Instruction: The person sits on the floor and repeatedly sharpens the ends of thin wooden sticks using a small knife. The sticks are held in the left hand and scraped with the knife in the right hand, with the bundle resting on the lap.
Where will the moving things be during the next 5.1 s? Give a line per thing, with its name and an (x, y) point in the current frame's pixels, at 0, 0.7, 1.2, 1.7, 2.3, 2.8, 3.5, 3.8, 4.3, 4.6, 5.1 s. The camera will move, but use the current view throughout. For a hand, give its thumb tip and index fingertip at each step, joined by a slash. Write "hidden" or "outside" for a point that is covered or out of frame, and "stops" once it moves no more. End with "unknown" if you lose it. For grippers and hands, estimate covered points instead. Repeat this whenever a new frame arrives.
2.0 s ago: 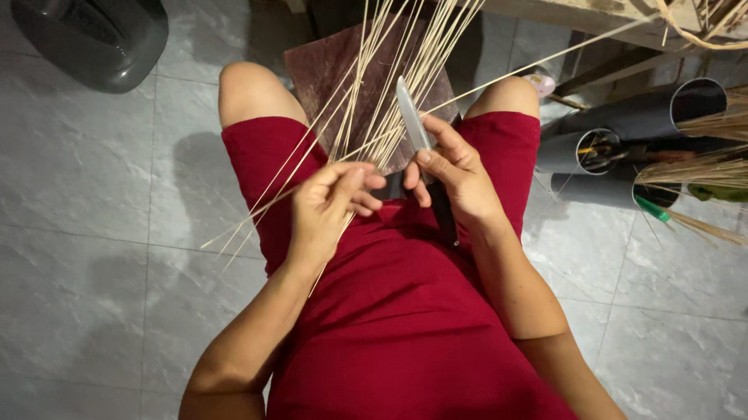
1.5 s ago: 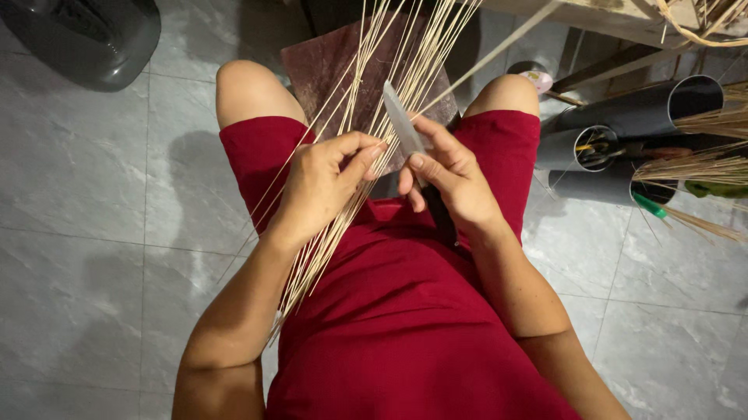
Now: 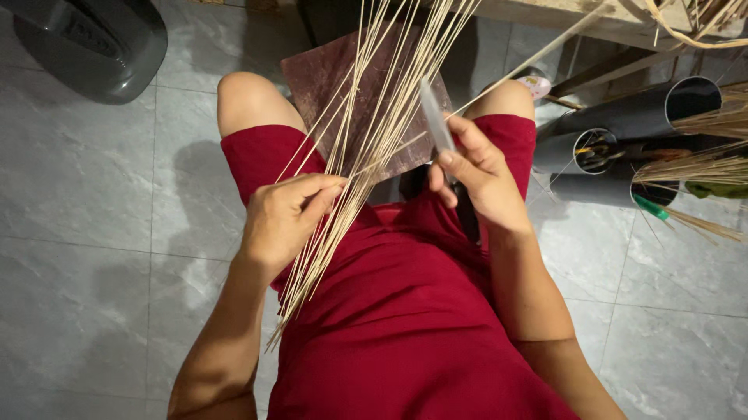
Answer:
small knife with black handle: (450, 161) (461, 150) (561, 134) (446, 170) (553, 134) (439, 174) (479, 155) (506, 147) (538, 147) (523, 157) (482, 152)
thin wooden stick: (380, 162) (372, 162) (309, 187) (377, 176) (319, 178) (395, 163) (353, 189) (346, 188) (344, 191) (348, 176) (351, 186)
left hand: (333, 186)/(338, 176) (353, 173)/(360, 164) (310, 185)/(316, 175) (364, 185)/(368, 180) (315, 184)/(321, 179) (367, 183)/(371, 176) (351, 187)/(358, 184) (343, 190)/(350, 185) (335, 191)/(344, 185) (350, 177)/(354, 173) (356, 183)/(361, 179)
right hand: (445, 157)/(433, 121) (457, 147)/(448, 116) (558, 116)/(562, 84) (441, 161)/(430, 129) (547, 126)/(548, 89) (432, 170)/(420, 133) (477, 150)/(467, 117) (503, 138)/(496, 107) (543, 122)/(549, 95) (523, 139)/(520, 93) (479, 144)/(470, 113)

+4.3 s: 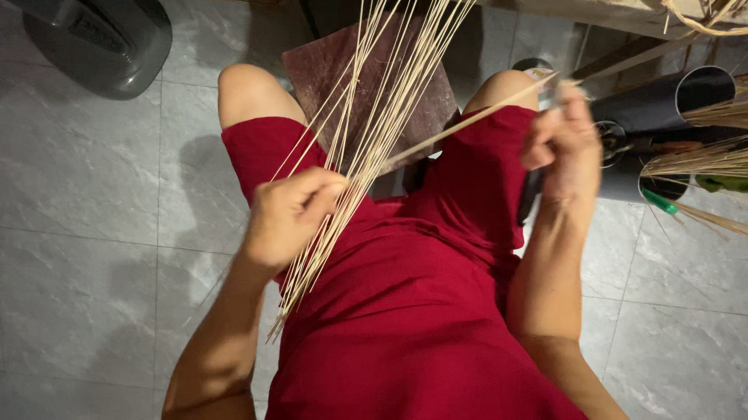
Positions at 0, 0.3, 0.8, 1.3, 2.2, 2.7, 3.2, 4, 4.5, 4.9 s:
small knife with black handle: (543, 140) (527, 150) (485, 145) (564, 128) (477, 141) (475, 146) (470, 146) stops
thin wooden stick: (345, 184) (350, 170) (352, 179) (320, 184) hidden hidden hidden hidden hidden hidden
left hand: (336, 184)/(345, 178) (351, 170)/(355, 167) (357, 176)/(362, 172) (327, 178)/(331, 172) (374, 42)/(384, 49) (404, 1)/outside (362, 104)/(348, 97) (357, 82)/(349, 88) (371, 62)/(362, 63) (374, 49)/(364, 54)
right hand: (548, 115)/(554, 87) (527, 132)/(524, 84) (482, 137)/(473, 106) (557, 116)/(562, 73) (472, 108)/(461, 85) (466, 106)/(453, 86) (460, 108)/(447, 91) (459, 107)/(446, 90) stops

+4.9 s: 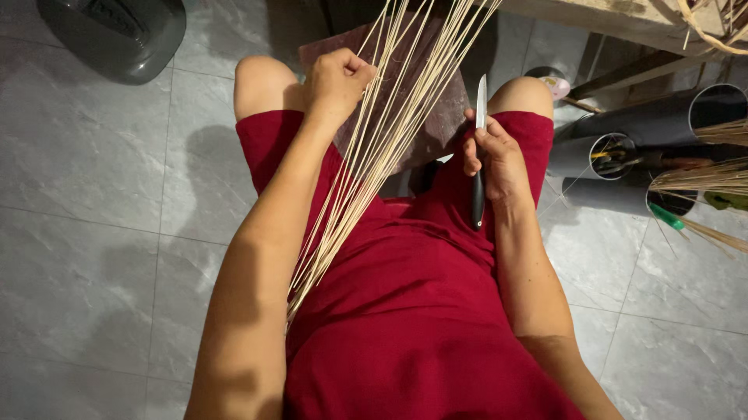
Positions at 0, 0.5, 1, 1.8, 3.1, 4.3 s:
small knife with black handle: (479, 150) (486, 141) (487, 116) (477, 132) (554, 112) (572, 124)
thin wooden stick: (369, 84) (387, 77) (412, 137) (369, 143) (328, 159) (305, 165)
left hand: (391, 48)/(380, 53) (408, 33)/(409, 36) (416, 134)/(413, 133) (368, 145)/(379, 145) (338, 155)/(343, 150) (325, 148)/(338, 152)
right hand: (470, 108)/(456, 90) (480, 123)/(470, 97) (480, 106)/(478, 66) (471, 115)/(463, 86) (554, 93)/(558, 55) (587, 98)/(591, 61)

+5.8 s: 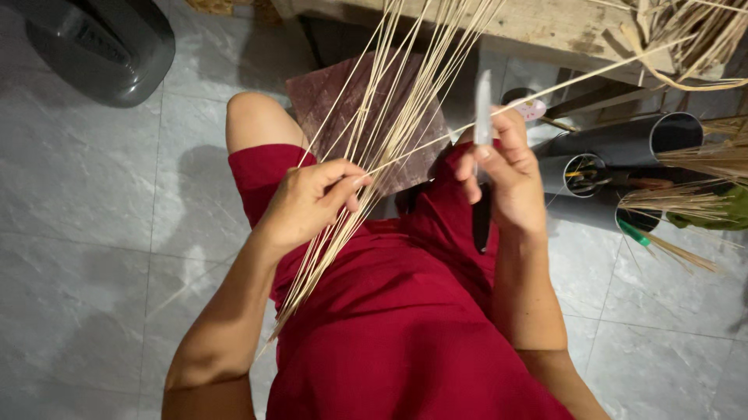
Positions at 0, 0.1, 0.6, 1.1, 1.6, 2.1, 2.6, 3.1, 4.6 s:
small knife with black handle: (482, 159) (449, 174) (568, 142) (438, 183) (430, 184) (483, 182) (417, 187) (492, 157) (439, 193)
thin wooden stick: (409, 153) (419, 150) (374, 170) (450, 132) (441, 135) (413, 157) (405, 162) (419, 162) (449, 146)
left hand: (359, 179)/(370, 177) (373, 178)/(381, 179) (333, 187)/(343, 190) (396, 173)/(404, 171) (386, 182)/(389, 185) (374, 189)/(382, 189) (376, 188)/(381, 181) (359, 202)/(363, 200) (373, 196)/(371, 190)
right hand: (477, 147)/(472, 111) (444, 164)/(438, 131) (581, 116)/(589, 91) (432, 174)/(420, 147) (422, 177)/(414, 154) (480, 161)/(475, 140) (413, 185)/(404, 157) (488, 139)/(484, 114) (434, 183)/(424, 154)

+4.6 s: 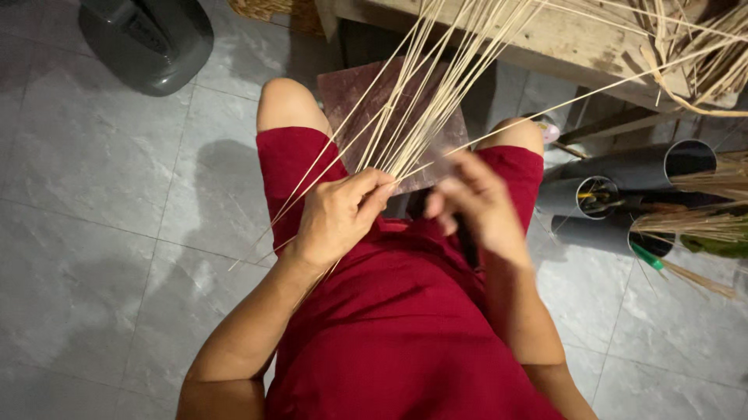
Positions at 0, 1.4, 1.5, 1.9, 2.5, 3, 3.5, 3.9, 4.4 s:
small knife with black handle: (453, 196) (498, 174) (486, 176) (473, 179) (440, 192) (477, 188) (521, 175) (487, 177) (469, 186)
thin wooden stick: (470, 144) (420, 173) (409, 178) (392, 181) (328, 208) (322, 208) (337, 203) hidden hidden
left hand: (390, 187)/(389, 181) (336, 207)/(340, 213) (339, 206)/(345, 204) (356, 201)/(364, 203) (356, 198)/(364, 198) (351, 194)/(360, 192) (337, 196)/(347, 197) (389, 121)/(387, 118) (373, 87)/(357, 62)
right hand: (449, 185)/(442, 157) (493, 156)/(489, 132) (482, 163)/(478, 138) (468, 168)/(462, 145) (438, 179)/(430, 156) (474, 177)/(470, 151) (526, 154)/(526, 137) (486, 147)/(483, 125) (465, 146)/(455, 131)

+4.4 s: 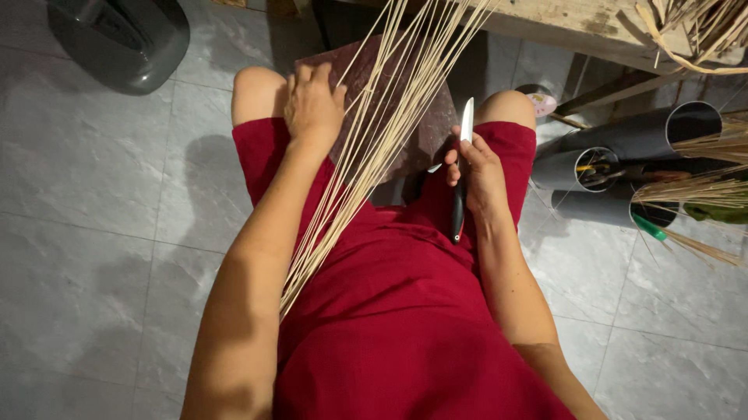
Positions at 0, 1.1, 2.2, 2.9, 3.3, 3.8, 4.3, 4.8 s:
small knife with black handle: (463, 167) (451, 181) (526, 167) (515, 162) (568, 159) (414, 183) (492, 165) (550, 160)
thin wooden stick: (327, 103) (390, 170) (314, 180) (337, 194) (303, 191) (353, 185) (324, 197) (281, 209)
left hand: (356, 70)/(337, 44) (380, 180)/(385, 174) (329, 170)/(333, 163) (327, 200)/(330, 189) (303, 195)/(309, 184) (343, 194)/(346, 190) (305, 208)/(312, 204) (274, 211)/(282, 207)
right hand: (457, 125)/(446, 111) (442, 164)/(435, 130) (542, 131)/(546, 92) (518, 134)/(516, 108) (575, 122)/(586, 87) (408, 174)/(392, 151) (491, 144)/(484, 120) (562, 127)/(561, 102)

